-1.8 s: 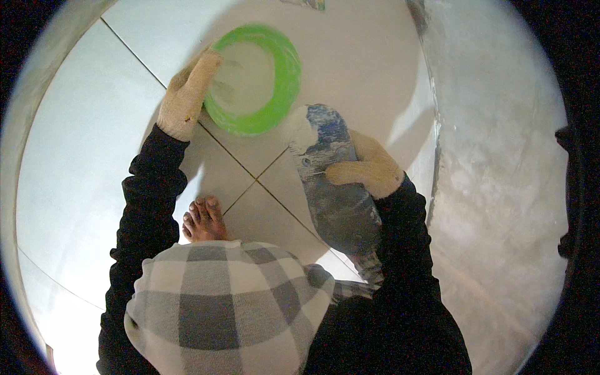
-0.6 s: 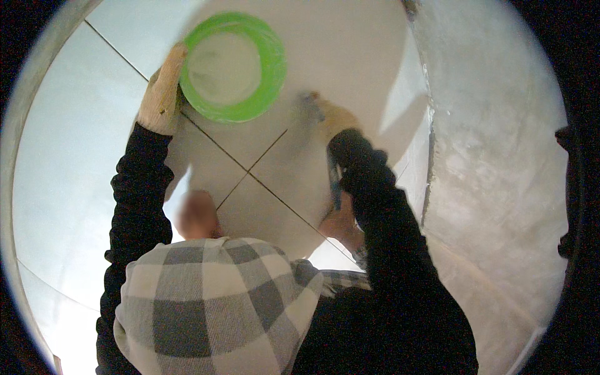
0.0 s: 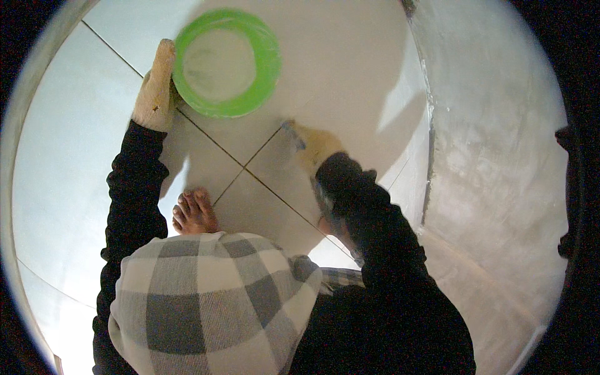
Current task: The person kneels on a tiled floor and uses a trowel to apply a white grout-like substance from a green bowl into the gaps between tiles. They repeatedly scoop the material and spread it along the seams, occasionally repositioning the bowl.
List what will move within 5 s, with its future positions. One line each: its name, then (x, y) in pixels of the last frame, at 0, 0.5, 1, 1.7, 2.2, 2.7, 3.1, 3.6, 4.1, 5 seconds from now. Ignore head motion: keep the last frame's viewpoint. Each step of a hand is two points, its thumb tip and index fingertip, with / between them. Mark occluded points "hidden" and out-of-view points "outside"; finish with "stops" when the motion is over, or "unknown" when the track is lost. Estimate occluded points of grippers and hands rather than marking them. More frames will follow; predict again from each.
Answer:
green plastic bowl: (226, 63) (231, 61) (242, 63) (244, 65) (229, 59) (229, 59) (230, 60) (229, 60) (226, 65) (237, 70)
blue flip-flop sandal: (311, 173) (311, 127) (320, 127) (305, 165) (295, 153) (314, 176) (286, 150) (325, 161) (330, 171) (239, 103)
left hand: (164, 50)/(188, 50) (196, 48)/(189, 22) (212, 40)/(212, 30) (229, 39)/(228, 28) (165, 37)/(175, 26) (166, 39)/(172, 28) (168, 44)/(174, 28) (177, 44)/(179, 25) (171, 45)/(176, 37) (207, 46)/(213, 38)
right hand: (302, 147)/(299, 123) (299, 122)/(295, 88) (321, 138)/(298, 106) (301, 160)/(278, 139) (299, 156)/(295, 126) (301, 140)/(295, 116) (299, 162)/(287, 132) (310, 122)/(310, 101) (315, 144)/(305, 117) (240, 118)/(229, 89)

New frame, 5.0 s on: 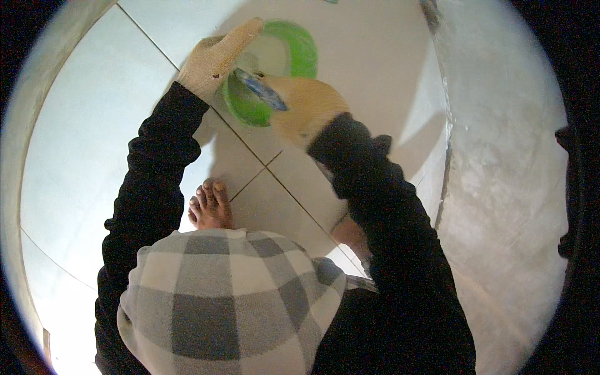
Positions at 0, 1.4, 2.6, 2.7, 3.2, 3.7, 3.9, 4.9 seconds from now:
green plastic bowl: (274, 66) (244, 37) (239, 50) stops
blue flip-flop sandal: (272, 98) (266, 185) (330, 199) (362, 189) (405, 123) (448, 124) (430, 117) (416, 92)
left hand: (246, 41)/(250, 35) (182, 17)/(202, 14) (157, 28)/(196, 33) (151, 32)/(191, 35) (137, 133)/(143, 135) (196, 213)/(179, 203) (210, 221)/(184, 206) (280, 281)/(267, 289)
right hand: (272, 113)/(263, 85) (279, 204)/(278, 171) (337, 213)/(324, 183) (358, 176)/(353, 143) (401, 103)/(405, 92) (450, 101)/(454, 97) (432, 99)/(435, 94) (412, 96)/(416, 90)

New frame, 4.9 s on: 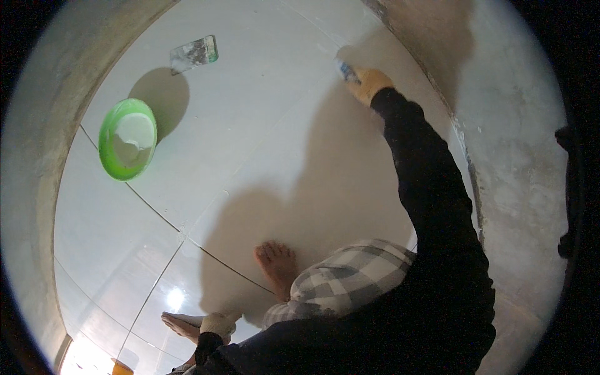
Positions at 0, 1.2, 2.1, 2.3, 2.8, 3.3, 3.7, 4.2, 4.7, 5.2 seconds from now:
blue flip-flop sandal: (352, 78) (356, 45) (308, 100) (257, 160) (307, 179) (268, 219) (260, 224) (258, 227) (219, 229) (164, 240)
left hand: (241, 314)/(233, 320) (238, 312)/(229, 314) (237, 308)/(227, 315) (235, 306)/(227, 310) (177, 368)/(155, 346) outside outside outside outside outside/(117, 367)
right hand: (346, 84)/(356, 76) (350, 52)/(358, 46) (310, 109)/(311, 94) (266, 172)/(263, 154) (289, 156)/(293, 138) (231, 198)/(235, 175) (239, 212)/(240, 187) (230, 204)/(239, 179) (207, 230)/(206, 206) (161, 255)/(163, 222)

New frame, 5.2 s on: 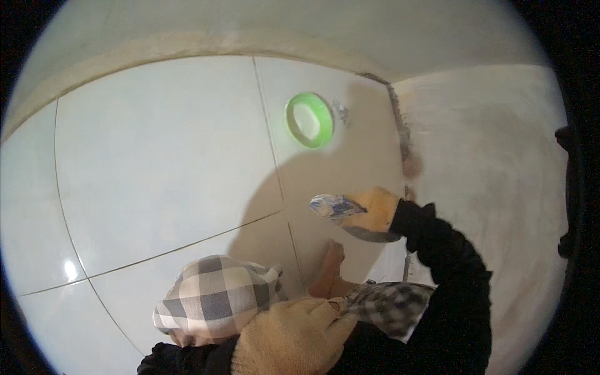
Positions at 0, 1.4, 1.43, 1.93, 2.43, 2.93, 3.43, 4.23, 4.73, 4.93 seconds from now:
green plastic bowl: (309, 120) (323, 137) (323, 136) (309, 154) (302, 149) (292, 154) (291, 154) (289, 163) stops
blue flip-flop sandal: (352, 216) (334, 173) (336, 171) (334, 175) (336, 174) (335, 168) (339, 169) (352, 183) (348, 190) (343, 175)
left hand: (334, 346)/(351, 323) (303, 132)/(296, 130) (305, 140)/(295, 133) (308, 178)/(286, 140) (303, 174)/(273, 132) (290, 180)/(265, 141) (258, 133)/(265, 143) (272, 135)/(267, 138) (269, 136)/(267, 140) (272, 137)/(261, 139)
right hand: (344, 224)/(337, 204) (335, 172)/(334, 162) (335, 172)/(333, 162) (337, 174)/(324, 157) (338, 171)/(328, 158) (339, 165)/(335, 162) (341, 166)/(341, 153) (359, 163)/(344, 160) (354, 184)/(338, 172) (339, 177)/(336, 158)

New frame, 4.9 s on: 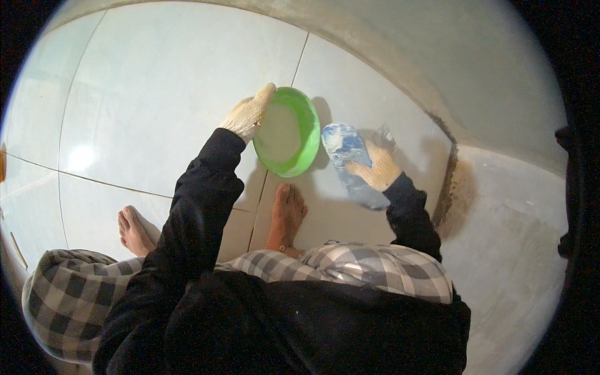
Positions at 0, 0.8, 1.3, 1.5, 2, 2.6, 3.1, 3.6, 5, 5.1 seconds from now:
green plastic bowl: (286, 131) (281, 131) (282, 128) (279, 127) (276, 125) (261, 122) (268, 117) (267, 113) (262, 121) (264, 121)
blue flip-flop sandal: (354, 167) (361, 175) (346, 167) (326, 153) (350, 206) (344, 185) (328, 140) (345, 177) (346, 167) (346, 159)
left hand: (272, 92)/(267, 99) (261, 82)/(267, 98) (262, 102)/(261, 90) (259, 101)/(259, 89) (250, 82)/(260, 100) (239, 79)/(247, 93) (239, 79)/(247, 99) (234, 78)/(248, 94) (233, 87)/(247, 88) (234, 88)/(246, 88)
right hand: (347, 166)/(352, 145) (364, 173)/(354, 156) (343, 169)/(338, 139) (331, 172)/(314, 145) (348, 209)/(338, 188) (354, 182)/(342, 159) (323, 148)/(322, 120) (346, 188)/(336, 176) (346, 157)/(359, 139) (343, 153)/(358, 128)

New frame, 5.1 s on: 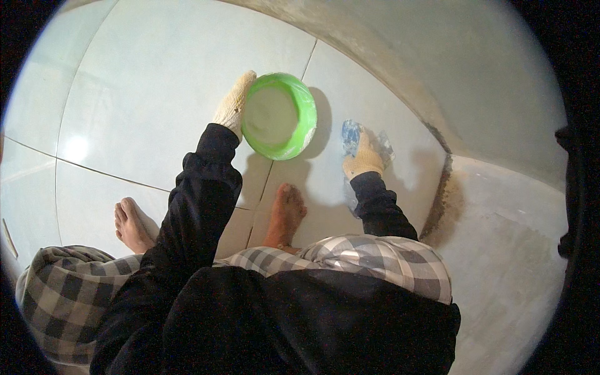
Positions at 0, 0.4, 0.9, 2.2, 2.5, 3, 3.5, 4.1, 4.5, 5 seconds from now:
green plastic bowl: (278, 116) (276, 116) (292, 124) (274, 104) (236, 70) stops
blue flip-flop sandal: (351, 159) (353, 164) (359, 130) (338, 163) (369, 107) (350, 57) (342, 63) (336, 52) (380, 87) (353, 51)
left hand: (246, 81)/(258, 82) (249, 78)/(262, 86) (294, 79)/(285, 87) (247, 70)/(252, 76) (173, 69)/(176, 69) unknown
right hand: (348, 154)/(365, 131) (348, 148)/(360, 126) (344, 133)/(327, 118) (333, 157)/(313, 133) (358, 88)/(362, 68) (349, 64)/(351, 41) (354, 69)/(346, 61) (348, 59)/(337, 50) (366, 72)/(360, 54) (352, 61)/(350, 46)

